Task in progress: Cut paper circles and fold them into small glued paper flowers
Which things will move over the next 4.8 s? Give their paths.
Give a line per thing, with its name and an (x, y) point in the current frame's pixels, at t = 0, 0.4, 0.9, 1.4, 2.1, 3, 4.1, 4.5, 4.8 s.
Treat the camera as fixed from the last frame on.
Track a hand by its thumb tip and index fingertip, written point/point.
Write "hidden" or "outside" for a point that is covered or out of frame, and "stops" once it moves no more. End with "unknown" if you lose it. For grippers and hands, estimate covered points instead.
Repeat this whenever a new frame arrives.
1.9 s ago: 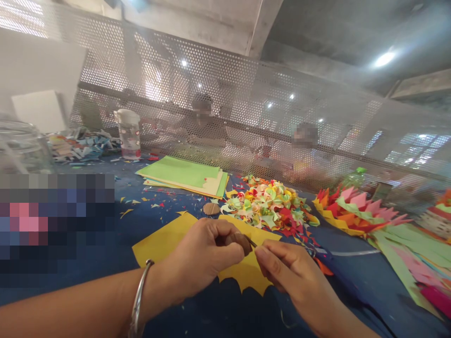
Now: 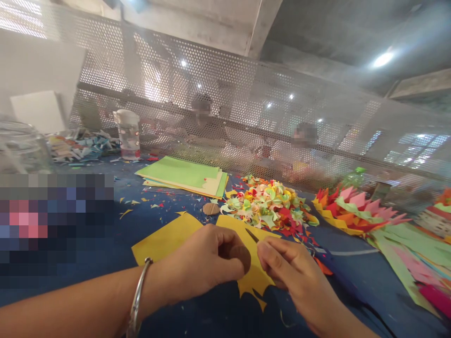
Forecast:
small thread snips: (256, 240) (260, 234) (260, 238) (259, 244) (260, 252) (256, 260) (257, 264) (252, 265) (252, 265)
smaller brown cardboard disc: (239, 265) (239, 282) (232, 290) (228, 273) (228, 273) (228, 273) (239, 244) (230, 241) (214, 241)
yellow sheet with scalloped edge: (251, 253) (251, 253) (251, 253) (237, 254) (249, 209) (204, 191) stops
left hand: (238, 270)/(243, 269) (240, 292)/(247, 287) (225, 262)/(232, 264) (224, 226)/(221, 218) (217, 197)/(215, 198) (202, 193)/(192, 170) (236, 245)/(238, 235) (225, 239)/(229, 237) (203, 217)/(205, 220)
right hand: (258, 243)/(273, 274) (261, 238)/(270, 265) (259, 239)/(268, 263) (255, 246)/(267, 268) (250, 253)/(266, 274) (246, 262)/(262, 275) (252, 265)/(264, 280) (250, 261)/(258, 275) (249, 260)/(260, 278)

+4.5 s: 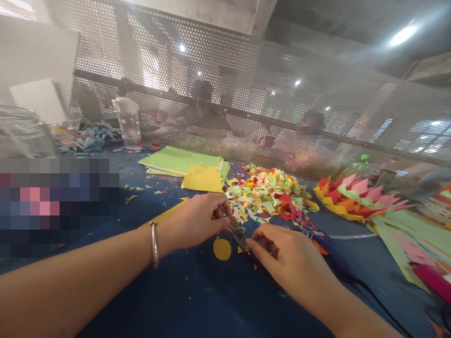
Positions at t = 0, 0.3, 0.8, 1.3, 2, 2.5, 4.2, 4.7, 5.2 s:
small thread snips: (251, 243) (252, 243) (253, 247) (254, 245) (262, 217) (257, 221) hidden hidden (252, 243)
smaller brown cardboard disc: (231, 223) (216, 224) stops
yellow sheet with scalloped edge: (203, 178) (203, 178) (203, 178) (203, 178) (203, 178) (204, 177) (215, 166) (224, 174) (224, 174)
left hand: (226, 221)/(229, 219) (204, 201)/(206, 204) (197, 200)/(194, 196) (207, 211)/(192, 205) (193, 189)/(189, 171) (191, 178)/(186, 173) (209, 168)/(209, 165) (209, 173)/(213, 163) (206, 173)/(206, 170)
right hand: (249, 240)/(257, 252) (249, 239)/(259, 255) (255, 256)/(259, 258) (260, 248)/(263, 258) (259, 223)/(263, 228) (251, 223)/(252, 222) unknown

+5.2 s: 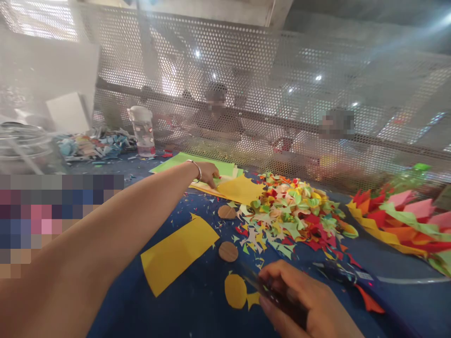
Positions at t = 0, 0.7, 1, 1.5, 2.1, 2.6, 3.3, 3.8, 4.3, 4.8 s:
small thread snips: (275, 294) (277, 298) (277, 297) (295, 262) (282, 249) (317, 238) (324, 252) (233, 257) (263, 261) (229, 220)
smaller brown cardboard disc: (228, 252) (228, 252) (228, 252) (228, 252) (228, 252) (228, 252) hidden hidden (248, 269) (246, 272)
light green paper sheet: (186, 162) (185, 164) (185, 166) (248, 136) (237, 225) (283, 223) (288, 195) (211, 147) (197, 130) (187, 130)
left hand: (218, 184)/(218, 180) (219, 183)/(220, 178) (217, 174)/(216, 167) (220, 167)/(230, 169) (257, 289)/(247, 286) (239, 248)/(207, 260) (246, 210)/(256, 209) (218, 185)/(230, 181) (211, 176)/(222, 168) (201, 171)/(213, 164)
right hand: (264, 302)/(260, 299) (267, 303)/(262, 296) (263, 302)/(261, 295) (280, 266)/(287, 276) (271, 254)/(287, 278) (291, 237)/(296, 265) (296, 251)/(303, 291) (228, 266)/(227, 250) (252, 259)/(261, 278) (223, 225)/(233, 220)

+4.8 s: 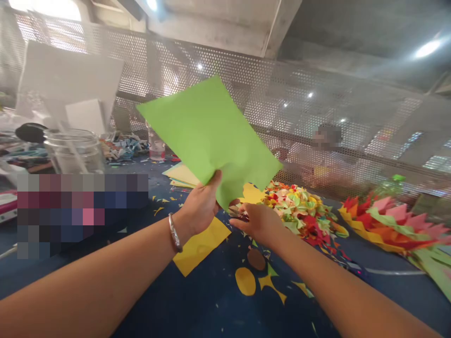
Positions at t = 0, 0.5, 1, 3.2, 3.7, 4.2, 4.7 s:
small thread snips: (240, 217) (251, 212) (313, 213) (303, 233) (299, 235) (298, 227) (291, 238)
larger brown cardboard disc: (242, 212) (245, 211) (286, 215) (275, 234) (273, 236) (267, 225) (256, 213)
light green paper sheet: (211, 139) (219, 139) (237, 157) (246, 212) (243, 211) (241, 207) (236, 201)
left hand: (224, 171)/(231, 167) (227, 173)/(234, 171) (236, 185)/(240, 182) (273, 217)/(285, 227) (267, 229)/(259, 250) (259, 222)/(259, 228) (264, 209)/(262, 207)
right hand: (235, 221)/(243, 218) (249, 214)/(255, 221) (295, 213)/(299, 226) (286, 227)/(287, 243) (284, 231)/(289, 245) (283, 225)/(288, 254) (291, 224)/(279, 244)

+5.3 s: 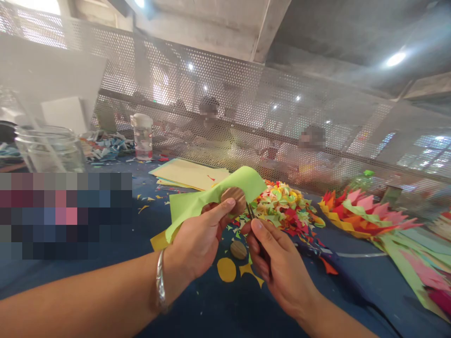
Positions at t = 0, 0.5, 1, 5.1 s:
larger brown cardboard disc: (233, 202) (231, 198) (241, 210) (241, 215)
light green paper sheet: (215, 193) (215, 190) (216, 201) (227, 195)
left hand: (238, 199)/(236, 193) (237, 197)/(233, 189) (244, 210)/(240, 205) (238, 211)/(233, 216)
right hand: (253, 219)/(246, 235) (252, 218)/(246, 237) (256, 216)/(253, 239) (257, 211)/(259, 240)

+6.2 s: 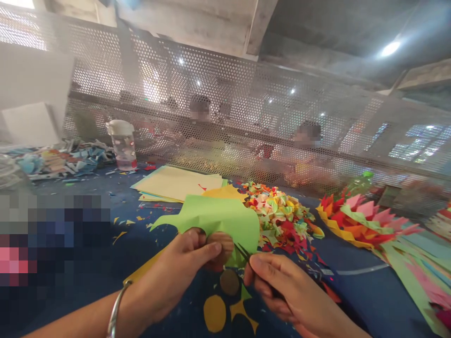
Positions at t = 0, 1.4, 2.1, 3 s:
larger brown cardboard disc: (220, 249) (228, 261) stops
left hand: (228, 244)/(217, 253) (237, 256)/(233, 269) (236, 255)/(233, 261) (234, 257)/(232, 268)

